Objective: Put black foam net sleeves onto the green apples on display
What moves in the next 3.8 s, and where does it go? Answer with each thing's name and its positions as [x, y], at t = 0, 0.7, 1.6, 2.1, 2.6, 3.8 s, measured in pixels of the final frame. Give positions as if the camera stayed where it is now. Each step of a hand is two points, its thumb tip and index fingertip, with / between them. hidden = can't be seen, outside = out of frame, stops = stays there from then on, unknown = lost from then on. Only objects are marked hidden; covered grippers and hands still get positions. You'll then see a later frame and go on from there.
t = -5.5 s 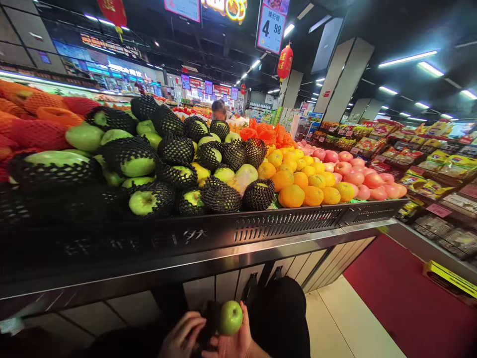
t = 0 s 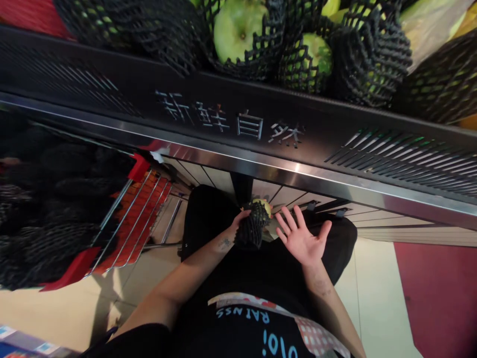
green apple: [259, 212] [268, 224] [264, 224] [270, 223] [262, 223] [266, 221]
black foam net sleeve: [253, 226] [277, 242] [266, 224] [272, 222] [263, 223] [267, 219]
left hand: [253, 211]/[262, 210] [258, 223]/[266, 213] [256, 208]/[261, 214] [268, 215]/[263, 215] [260, 206]/[257, 215] [269, 234]/[266, 208]
right hand: [330, 220]/[294, 207] [285, 236]/[285, 233] [276, 223]/[269, 224] [268, 220]/[270, 212] [267, 220]/[268, 224] [276, 213]/[276, 214]

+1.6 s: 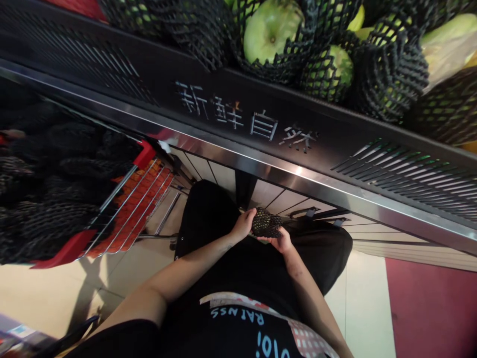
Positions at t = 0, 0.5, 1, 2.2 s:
left hand: [257, 208]/[260, 215] [268, 216]/[263, 216] [260, 207]/[256, 215] [267, 235]/[267, 209]
right hand: [275, 225]/[267, 226] [267, 222]/[269, 214] [266, 221]/[266, 226] [275, 215]/[276, 216]

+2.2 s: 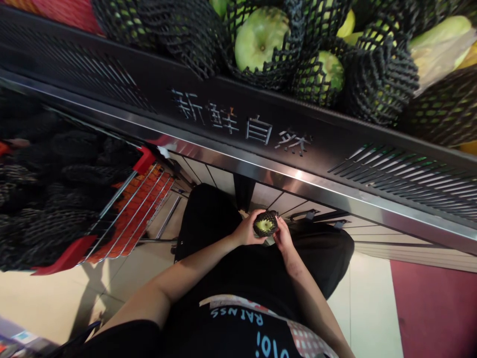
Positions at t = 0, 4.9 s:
black foam net sleeve: [265, 224] [274, 217]
left hand: [266, 238]/[266, 212] [270, 217]/[275, 208]
right hand: [275, 218]/[275, 219] [281, 226]/[281, 215]

